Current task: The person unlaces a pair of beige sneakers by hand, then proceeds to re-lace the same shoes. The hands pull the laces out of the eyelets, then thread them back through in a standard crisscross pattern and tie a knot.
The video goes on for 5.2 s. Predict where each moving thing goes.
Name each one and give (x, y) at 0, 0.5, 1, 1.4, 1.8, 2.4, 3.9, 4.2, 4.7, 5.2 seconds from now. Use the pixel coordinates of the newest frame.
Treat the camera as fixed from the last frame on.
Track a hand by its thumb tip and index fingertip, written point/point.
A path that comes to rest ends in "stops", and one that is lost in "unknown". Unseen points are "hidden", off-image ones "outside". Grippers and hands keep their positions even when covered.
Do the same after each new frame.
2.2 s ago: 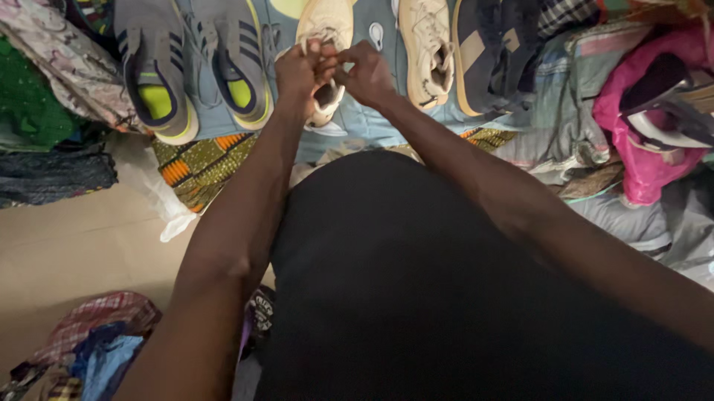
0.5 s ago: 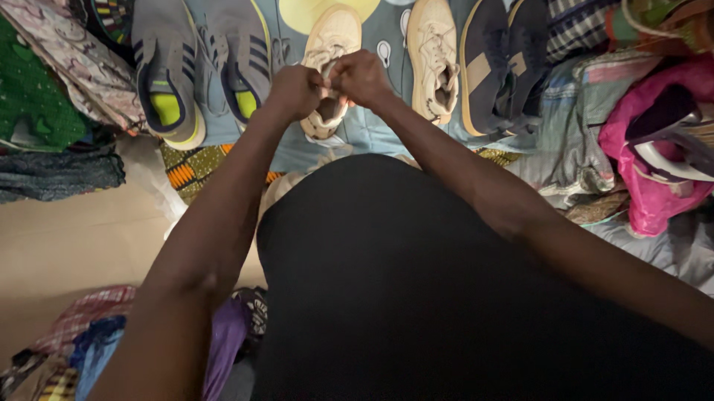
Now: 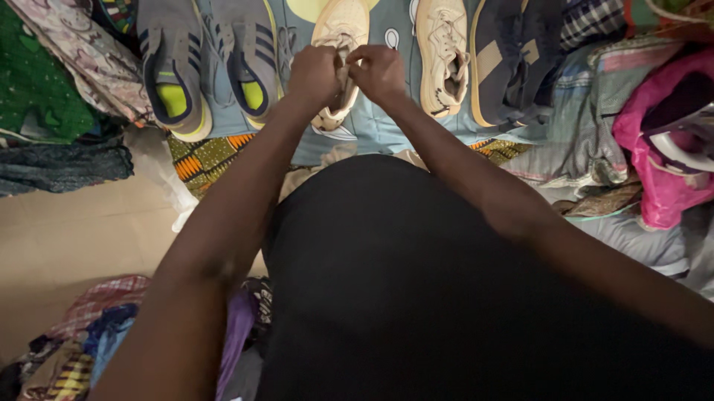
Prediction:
beige shoelace: (341, 53) (347, 53) (347, 51) (349, 49) (348, 46) (348, 41) (325, 46) (323, 49) (323, 48) (330, 49)
left hand: (343, 70)/(338, 64) (333, 62)/(329, 60) (330, 62)/(330, 62) (330, 80)/(332, 68) (352, 63)/(345, 61) (349, 67)/(346, 65) (354, 72)/(343, 73) (349, 74)/(352, 79) (337, 68)/(335, 68) (336, 70)/(341, 65)
right hand: (354, 66)/(353, 60) (359, 67)/(355, 64) (349, 78)/(349, 71) (358, 70)/(347, 64) (346, 71)/(352, 66) (343, 90)/(353, 61) (336, 99)/(343, 63) (337, 84)/(337, 63) (343, 68)/(343, 59) (345, 64)/(348, 62)

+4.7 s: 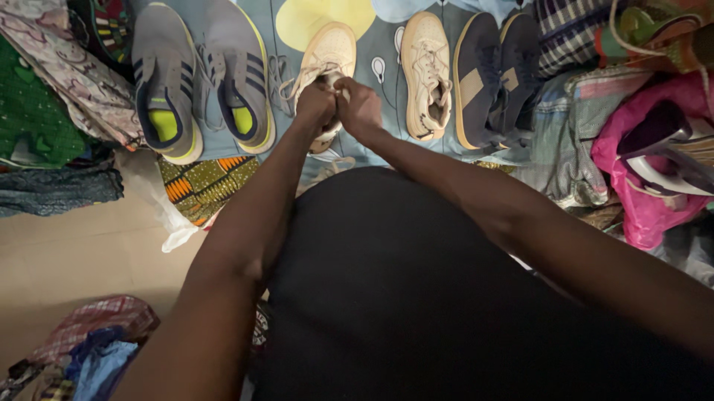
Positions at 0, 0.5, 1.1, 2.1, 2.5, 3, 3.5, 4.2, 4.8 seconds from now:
beige shoelace: (320, 74) (326, 75) (325, 77) (334, 77) (332, 72) (332, 74) (335, 75) (329, 72) (335, 77)
left hand: (333, 92)/(331, 92) (332, 94)/(337, 89) (338, 90)/(330, 89) (340, 108)/(338, 106) (334, 108)/(333, 97) (314, 86)/(314, 80) (321, 84)/(319, 82) (331, 103)/(330, 91) (342, 114)/(349, 95)
right hand: (339, 93)/(339, 84) (341, 88)/(344, 86) (341, 96)/(345, 91) (363, 90)/(360, 93) (373, 78)/(369, 85) (357, 85)/(354, 85) (348, 111)/(343, 109) (350, 116)/(357, 125) (346, 112)/(350, 125)

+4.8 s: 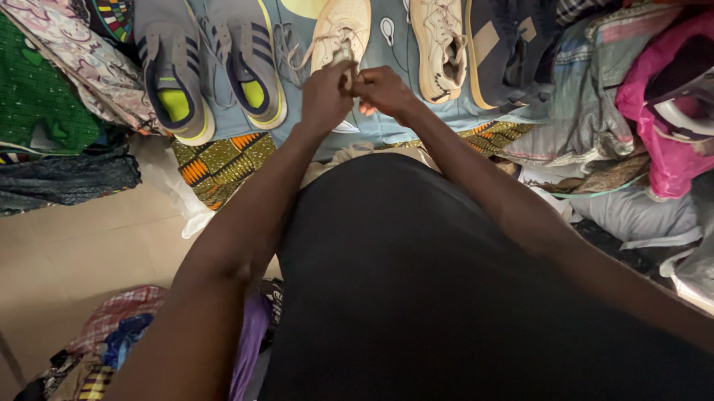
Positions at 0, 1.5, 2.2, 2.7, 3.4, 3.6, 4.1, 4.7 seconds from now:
beige shoelace: (338, 48) (337, 51) (338, 53) (338, 50) (332, 44) (330, 44) (323, 39) (316, 40)
left hand: (348, 88)/(354, 67) (346, 77)/(346, 75) (354, 111)/(350, 117) (336, 61)/(327, 61) (312, 31)/(310, 47) (306, 17)/(304, 43) (290, 13)/(305, 30) (287, 18)/(300, 25)
right hand: (352, 85)/(357, 99) (360, 76)/(355, 50) (363, 77)/(355, 62) (358, 75)/(354, 52) (363, 75)/(359, 55) (362, 75)/(360, 53) (364, 75)/(358, 53) (359, 77)/(358, 63)

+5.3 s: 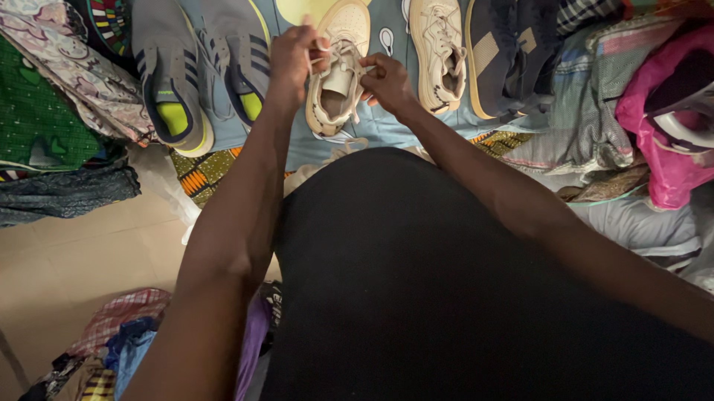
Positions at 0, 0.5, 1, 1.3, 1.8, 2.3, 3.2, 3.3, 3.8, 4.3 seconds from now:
beige sneaker: (337, 66) (338, 60) (338, 60) (341, 55) (343, 54) (348, 54) (349, 53) (351, 53) (354, 52) (354, 58)
beige shoelace: (332, 49) (347, 58) (346, 55) (345, 51) (345, 50) (361, 61) (353, 53) (355, 53) (357, 56) (358, 58)
left hand: (309, 25)/(318, 32) (364, 79)/(360, 82) (342, 55)/(344, 57) (352, 58)/(349, 74) (329, 56)/(332, 61) (359, 72)/(361, 80) (353, 69)/(334, 52) (353, 68)/(334, 53) (352, 64)/(357, 63) (349, 68)/(344, 56)
right hand: (363, 78)/(361, 65) (366, 76)/(364, 68) (361, 84)/(358, 67) (353, 74)/(350, 52) (358, 64)/(357, 71) (390, 36)/(388, 56) (372, 58)/(391, 75) (371, 59)/(382, 74) (369, 41)/(362, 60) (376, 48)/(367, 58)

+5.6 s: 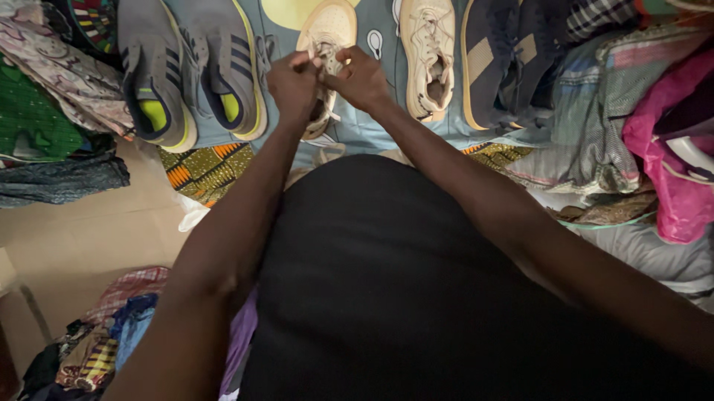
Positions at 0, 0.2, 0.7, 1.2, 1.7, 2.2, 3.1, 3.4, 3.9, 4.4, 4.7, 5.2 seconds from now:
beige shoelace: (324, 56) (325, 57) (329, 55) (329, 60) (329, 59) (327, 56) (327, 59) (334, 57) (332, 61) (340, 62) (335, 59) (326, 55)
left hand: (318, 61)/(314, 58) (325, 76)/(321, 76) (317, 55)/(314, 58) (324, 62)/(318, 62) (324, 59)/(317, 65) (319, 60)/(318, 54) (332, 82)/(323, 78) (332, 79)/(321, 67) (329, 86)/(322, 78) (335, 85)/(322, 64) (340, 85)/(328, 79) (326, 77)/(325, 56)
right hand: (322, 78)/(342, 58) (332, 74)/(338, 63) (341, 75)/(337, 62) (341, 76)/(336, 63) (341, 74)/(337, 60) (338, 62)/(335, 63) (343, 71)/(349, 77) (367, 62)/(356, 55) (350, 49)/(345, 56) (363, 46)/(356, 54) (345, 51)/(353, 73) (315, 85)/(311, 80)

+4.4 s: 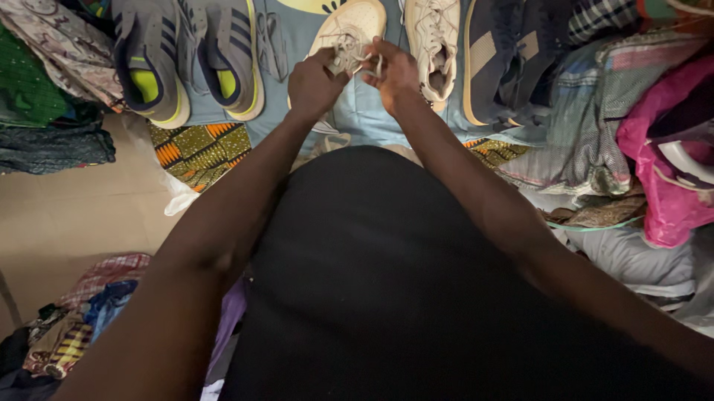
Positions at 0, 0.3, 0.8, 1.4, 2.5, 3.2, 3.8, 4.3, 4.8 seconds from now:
beige sneaker: (340, 53) (343, 56) (350, 47) (351, 51) (352, 68) (354, 67) (353, 55) stops
beige shoelace: (356, 55) (353, 50) (345, 45) (356, 50) (346, 54) (341, 54) (347, 43) stops
left hand: (351, 76)/(339, 55) (356, 77)/(343, 70) (342, 67)/(343, 46) (329, 64)/(330, 44) (337, 55)/(338, 49) (338, 56)/(339, 47) (338, 42)/(342, 42) (319, 48)/(326, 46) (327, 43)/(328, 57)
right hand: (381, 40)/(373, 48) (364, 43)/(369, 66) (333, 73)/(329, 68) (366, 57)/(361, 37) (347, 61)/(352, 63) (348, 53)/(358, 60) (351, 49)/(351, 43) (349, 50)/(356, 47) (353, 54)/(357, 46)

